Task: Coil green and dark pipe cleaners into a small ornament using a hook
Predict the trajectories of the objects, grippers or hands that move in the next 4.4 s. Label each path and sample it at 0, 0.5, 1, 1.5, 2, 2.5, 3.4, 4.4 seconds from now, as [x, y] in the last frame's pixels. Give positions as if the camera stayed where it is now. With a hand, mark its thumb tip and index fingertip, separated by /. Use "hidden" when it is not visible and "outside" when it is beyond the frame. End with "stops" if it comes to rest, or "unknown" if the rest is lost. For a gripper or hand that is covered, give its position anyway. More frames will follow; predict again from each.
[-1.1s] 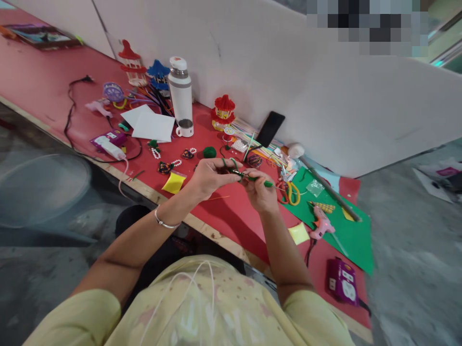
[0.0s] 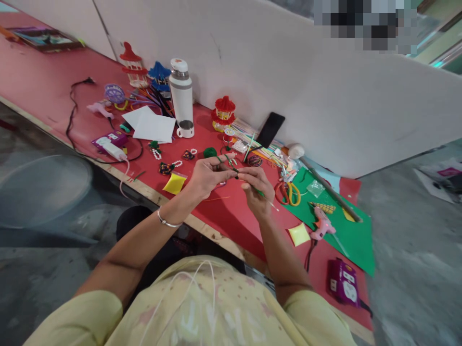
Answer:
green-handled crochet hook: [258, 192] [257, 185] [259, 189] [265, 194] [272, 197] [272, 196] [265, 193] [258, 193]
small dark green coiled ornament: [237, 173] [234, 171] [233, 172] [231, 172] [231, 178] [233, 182] [239, 180] [236, 177]
left hand: [241, 174]/[236, 159] [240, 172]/[233, 155] [233, 174]/[233, 161] [234, 173]/[232, 163] [234, 178]/[234, 167] [234, 181]/[235, 172] [243, 178]/[239, 161] [239, 177]/[238, 160]
right hand: [240, 185]/[237, 177] [238, 182]/[234, 174] [239, 187]/[236, 175] [241, 190]/[239, 179] [247, 195]/[242, 184] [253, 193]/[246, 187] [249, 189]/[243, 181] [239, 191]/[238, 179]

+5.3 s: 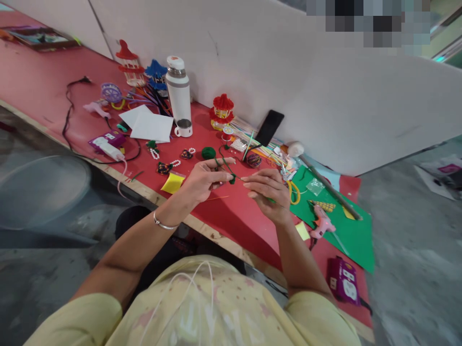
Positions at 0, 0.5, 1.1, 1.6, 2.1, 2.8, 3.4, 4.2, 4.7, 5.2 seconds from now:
green-handled crochet hook: [269, 199] [268, 200] [257, 199] [252, 192] [259, 197] [270, 192] [265, 188] [253, 186] [255, 188] [261, 194]
small dark green coiled ornament: [232, 179] [233, 177] [237, 174] [236, 172] [230, 175] [231, 179] [237, 179] [234, 171] [225, 167] [226, 174]
left hand: [235, 177]/[234, 163] [237, 176]/[235, 163] [239, 172]/[232, 151] [236, 171]/[234, 153] [231, 174]/[231, 159] [232, 175]/[233, 160] [239, 178]/[239, 161] [237, 171]/[233, 150] [228, 169]/[228, 150] [228, 174]/[229, 155]
right hand: [245, 194]/[241, 185] [246, 191]/[241, 185] [240, 186]/[238, 178] [235, 185]/[235, 176] [237, 190]/[237, 181] [253, 187]/[246, 182] [251, 181]/[241, 177] [239, 176]/[236, 169] [237, 183]/[235, 173] [239, 192]/[239, 180]

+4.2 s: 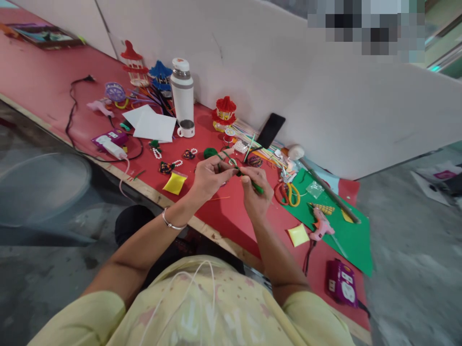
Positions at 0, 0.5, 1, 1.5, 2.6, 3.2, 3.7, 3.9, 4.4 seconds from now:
green-handled crochet hook: [256, 186] [258, 189] [264, 195] [276, 200] [256, 193] [252, 190] [262, 180] [263, 181] [269, 181]
small dark green coiled ornament: [238, 172] [229, 168] [229, 174] [226, 186] [239, 175] [240, 174] [244, 177] [243, 179] [243, 182]
left hand: [241, 171]/[236, 151] [232, 169]/[232, 151] [232, 174]/[233, 156] [228, 185]/[238, 171] [240, 176]/[237, 150] [245, 177]/[237, 151] [239, 183]/[241, 160] [241, 183]/[243, 161] [237, 183]/[243, 163]
right hand: [243, 177]/[240, 170] [240, 184]/[239, 173] [242, 192]/[242, 181] [251, 203]/[247, 193] [242, 184]/[240, 178] [241, 179]/[240, 175] [252, 177]/[247, 173] [252, 178]/[248, 173] [258, 180]/[254, 178]

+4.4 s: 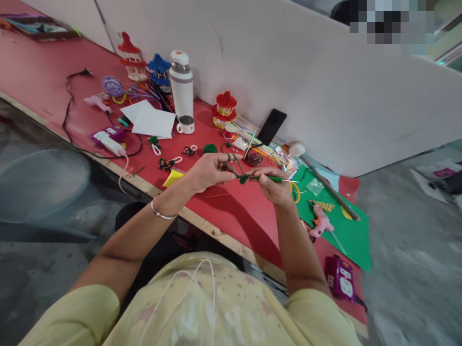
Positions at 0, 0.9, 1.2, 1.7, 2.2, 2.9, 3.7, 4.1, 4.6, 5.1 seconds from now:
green-handled crochet hook: [270, 178] [269, 182] [263, 188] [256, 195] [262, 191] [266, 186] [256, 187] [267, 193] [275, 196] [272, 190]
left hand: [238, 180]/[244, 160] [238, 173]/[238, 158] [241, 173]/[238, 156] [243, 172]/[236, 150] [237, 175]/[236, 157] [242, 174]/[245, 158] [250, 171]/[246, 148] [241, 173]/[240, 152] [240, 176]/[241, 160] [251, 180]/[250, 162]
right hand: [259, 177]/[255, 175] [252, 179]/[248, 179] [248, 182]/[243, 180] [242, 185]/[239, 181] [246, 188]/[241, 183] [249, 182]/[243, 179] [242, 182]/[247, 174] [246, 188]/[247, 179] [252, 193]/[250, 185] [255, 182]/[251, 176]

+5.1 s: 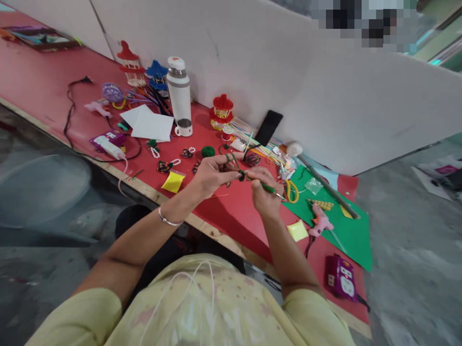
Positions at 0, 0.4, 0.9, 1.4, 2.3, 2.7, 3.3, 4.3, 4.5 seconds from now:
green-handled crochet hook: [266, 187] [261, 186] [269, 189] [275, 187] [252, 179] [254, 179] [260, 176] [272, 175] [272, 175]
small dark green coiled ornament: [241, 176] [238, 171] [231, 172] [234, 175] [235, 172] stops
left hand: [246, 179]/[245, 161] [239, 170]/[239, 157] [232, 173]/[235, 161] [236, 176]/[238, 166] [239, 172]/[236, 168] [236, 171]/[232, 174] [236, 170]/[233, 174] [242, 170]/[236, 168] [241, 170]/[236, 169]
right hand: [250, 181]/[246, 175] [242, 182]/[241, 171] [247, 188]/[245, 178] [258, 186]/[253, 180] [240, 174]/[236, 170] [241, 173]/[238, 175] [239, 173]/[239, 174] [287, 163]/[259, 170] [286, 163]/[258, 170]

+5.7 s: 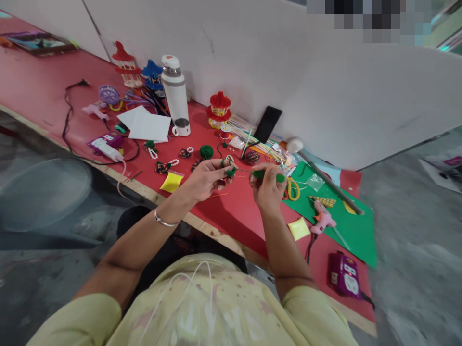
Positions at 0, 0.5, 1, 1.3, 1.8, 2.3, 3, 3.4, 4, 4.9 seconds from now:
green-handled crochet hook: [266, 176] [267, 190] [269, 200] [262, 181] [259, 172] [257, 167] [259, 170] [260, 170] [263, 173] [249, 192]
small dark green coiled ornament: [230, 172] [237, 175] [246, 179] [240, 168] [235, 166] [240, 160] [240, 169] [238, 172] [235, 175] [227, 169]
left hand: [238, 169]/[233, 170] [241, 176]/[237, 161] [250, 184]/[242, 167] [242, 177]/[236, 155] [233, 168]/[231, 155] [236, 169]/[231, 152] [235, 174]/[235, 157] [231, 176]/[236, 160] [229, 175]/[234, 162] [230, 167]/[230, 156]
right hand: [273, 163]/[253, 170] [247, 181]/[241, 175] [247, 190]/[249, 176] [253, 172]/[245, 164] [255, 167]/[243, 164] [262, 161]/[245, 159] [263, 163]/[249, 166] [263, 164]/[249, 170] [257, 167]/[246, 174] [226, 188]/[226, 176]

